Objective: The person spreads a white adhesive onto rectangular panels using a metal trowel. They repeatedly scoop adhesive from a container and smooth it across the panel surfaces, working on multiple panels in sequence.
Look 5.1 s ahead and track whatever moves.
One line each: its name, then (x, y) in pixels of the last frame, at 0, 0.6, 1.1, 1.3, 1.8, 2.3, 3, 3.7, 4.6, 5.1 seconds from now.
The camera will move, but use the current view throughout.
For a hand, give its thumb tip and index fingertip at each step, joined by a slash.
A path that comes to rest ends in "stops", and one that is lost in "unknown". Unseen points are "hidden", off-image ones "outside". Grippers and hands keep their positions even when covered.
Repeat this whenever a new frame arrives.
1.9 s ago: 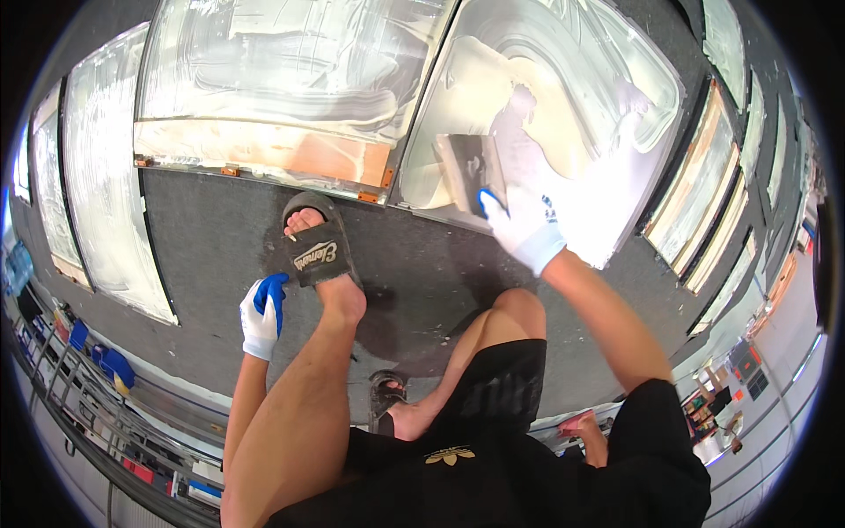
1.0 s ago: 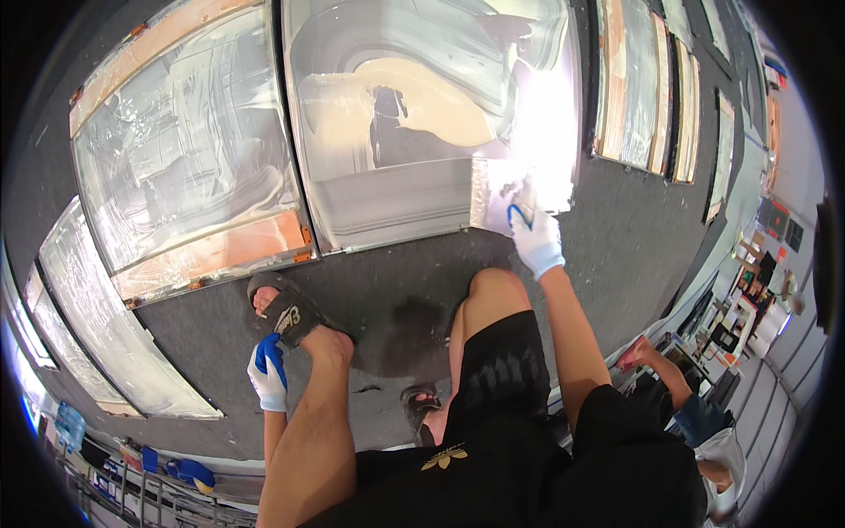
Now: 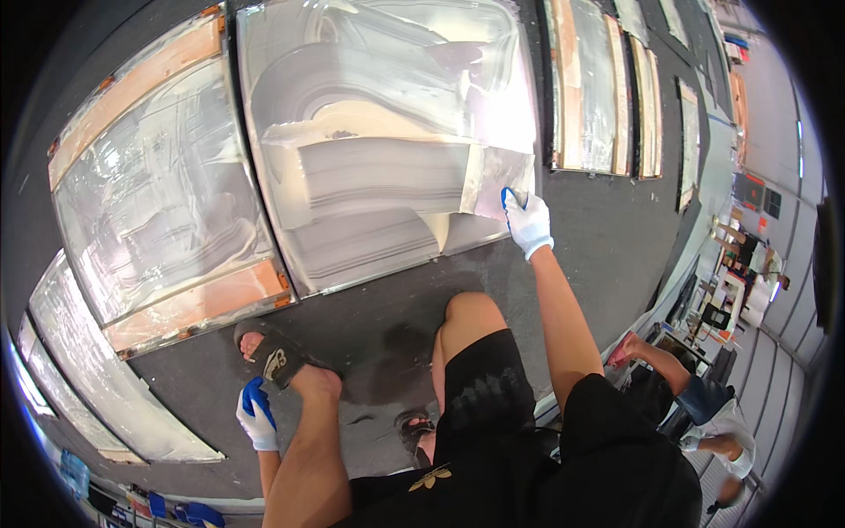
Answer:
metal trowel with blue handle: (502, 182) (529, 72) (508, 24) (500, 39) (477, 25) (427, 137) (508, 91) (538, 64) (501, 36) (517, 130)
left hand: (252, 389)/(258, 382) (252, 400)/(257, 394) (259, 408)/(263, 401) (262, 410)/(265, 402) (256, 407)/(262, 402) (254, 398)/(260, 393) (259, 398)/(265, 392) (259, 402)/(265, 396) (264, 409)/(269, 403) (257, 395)/(262, 388)
right hand: (505, 192)/(507, 195) (539, 89)/(546, 87) (522, 36)/(525, 33) (517, 65)/(517, 57) (486, 51)/(492, 50) (437, 164)/(444, 161) (515, 93)/(523, 98) (548, 76)/(556, 79) (528, 53)/(532, 51) (543, 150)/(549, 146)

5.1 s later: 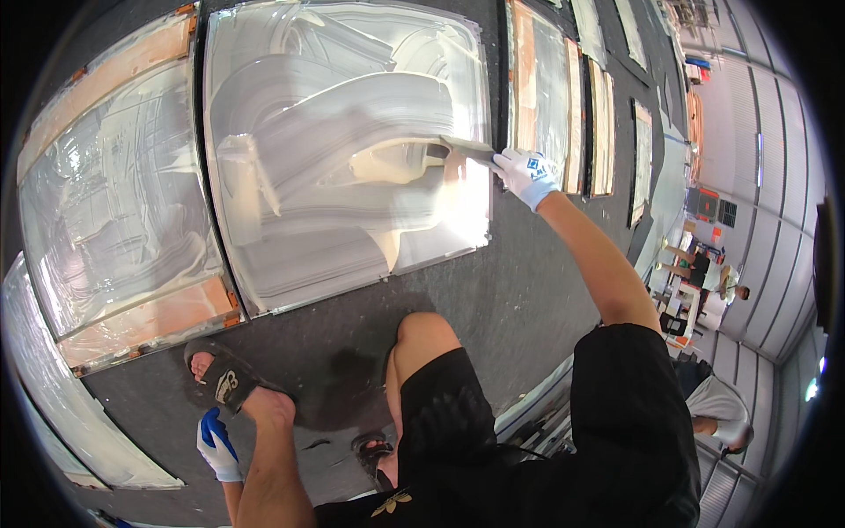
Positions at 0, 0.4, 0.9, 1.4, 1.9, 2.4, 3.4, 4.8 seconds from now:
metal trowel with blue handle: (470, 149) (472, 200) (470, 230) (446, 229) (368, 232) (327, 252) (354, 19) (490, 39)
left hand: (211, 419)/(215, 412) (195, 402)/(200, 391) (192, 391)/(197, 379) (198, 390)/(204, 377) (204, 394)/(209, 385) (204, 403)/(210, 396) (206, 419)/(213, 414) (218, 449)/(222, 439)
right hand: (496, 169)/(502, 165) (494, 222)/(499, 218) (491, 247)/(496, 246) (450, 248)/(459, 247) (370, 248)/(376, 251) (353, 255)/(366, 244) (362, 19)/(380, 26) (502, 39)/(514, 44)

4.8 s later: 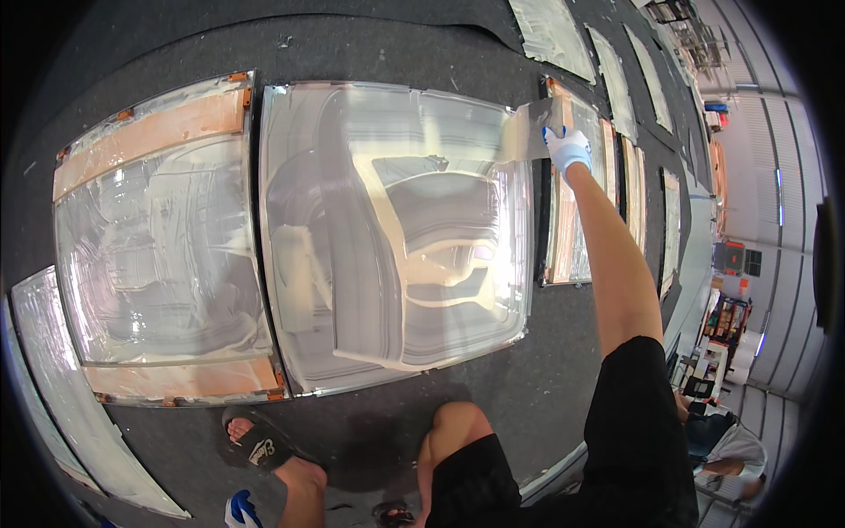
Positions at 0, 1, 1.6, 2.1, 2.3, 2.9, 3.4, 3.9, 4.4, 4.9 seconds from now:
metal trowel with blue handle: (533, 129) (514, 120) (523, 119) (400, 97) (310, 101) (308, 95) (307, 212) (301, 312) (299, 104) (294, 74)
left hand: (241, 500)/(246, 491) (239, 500)/(244, 494) (242, 495)/(246, 492) (240, 490)/(244, 485) (237, 483)/(241, 477) (238, 483)/(243, 477) (233, 477)/(237, 471) (240, 484)/(244, 478) (238, 489)/(243, 483) (235, 489)/(240, 484)
right hand: (545, 130)/(556, 133) (512, 132)/(520, 133) (520, 129)/(530, 132) (407, 117)/(418, 119) (324, 117)/(340, 118) (337, 110)/(340, 102) (346, 229)/(337, 226) (327, 306)/(333, 296) (321, 105)/(326, 92) (315, 71)/(321, 60)

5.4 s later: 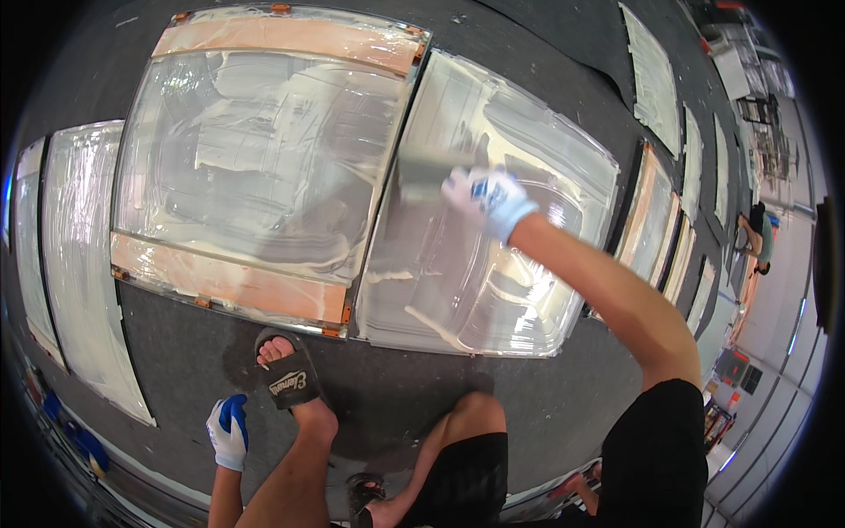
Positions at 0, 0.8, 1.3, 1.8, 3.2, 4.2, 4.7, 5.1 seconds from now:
metal trowel with blue handle: (433, 176) (454, 256) (410, 306) (399, 302) (531, 330) (567, 336) (553, 281) (582, 242)
left hand: (235, 407)/(241, 402) (235, 401)/(242, 395) (237, 400)/(245, 395) (239, 401)/(247, 395) (268, 396)/(264, 391) (297, 414)/(287, 412) (300, 409)/(289, 405) (301, 404)/(293, 397)
right hand: (470, 198)/(462, 190) (485, 286)/(481, 278) (416, 327)/(425, 330) (399, 323)/(404, 325) (534, 344)/(537, 346) (566, 350)/(564, 355) (548, 302)/(544, 308) (576, 262)/(571, 271)

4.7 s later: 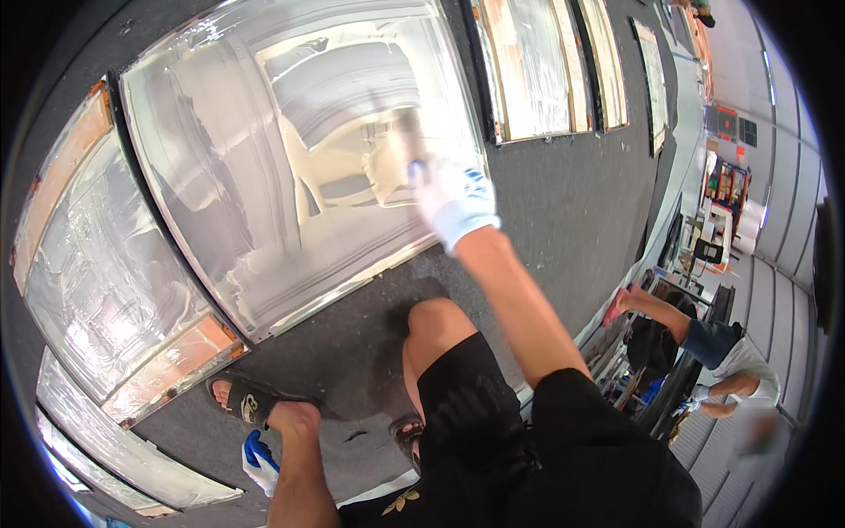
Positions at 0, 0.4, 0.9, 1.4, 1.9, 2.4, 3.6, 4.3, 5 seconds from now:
metal trowel with blue handle: (411, 140) (425, 72) (443, 12) (425, 10) (215, 148) (338, 31) (244, 27) outside (256, 149)
left hand: (300, 407)/(293, 409) (300, 401)/(293, 398) (253, 440)/(250, 429) (254, 444)/(254, 435) (252, 447)/(256, 440) (251, 447)/(255, 439) (258, 447)/(257, 436) (253, 453)/(256, 444) (246, 441)/(249, 434)
right hand: (416, 170)/(427, 174) (430, 98)/(437, 110) (448, 26)/(465, 35) (429, 25)/(449, 33) (251, 160)/(270, 159) (341, 38)/(365, 47) (251, 21)/(279, 18) outside (268, 168)/(281, 164)

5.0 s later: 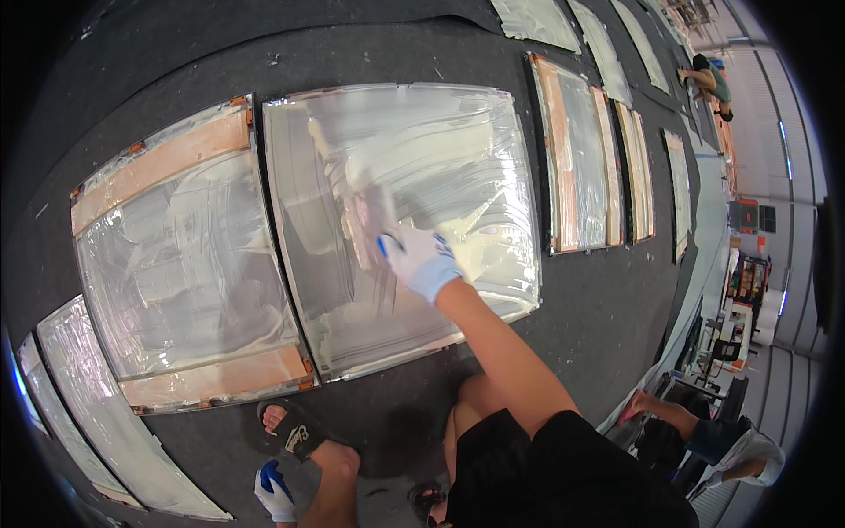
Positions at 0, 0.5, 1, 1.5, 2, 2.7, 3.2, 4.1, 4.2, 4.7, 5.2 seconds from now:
metal trowel with blue handle: (378, 220) (496, 257) (400, 163) (353, 180) (514, 139) (342, 222) (386, 263) (479, 253) (475, 211) (488, 95) (494, 94)
left hand: (269, 470)/(273, 465) (266, 465)/(271, 460) (269, 462)/(275, 457) (268, 468)/(273, 464) (271, 471)/(279, 469) (261, 459)/(261, 455) (395, 292)/(372, 298) (466, 242)/(457, 232) (468, 193)/(461, 184) (483, 85)/(480, 76) (492, 88)/(484, 84)
right hand: (388, 239)/(393, 239) (511, 264)/(516, 271) (391, 171)/(408, 185) (367, 194)/(396, 194) (518, 143)/(530, 152) (361, 254)/(372, 259) (386, 304)/(389, 276) (556, 306)/(569, 312) stops

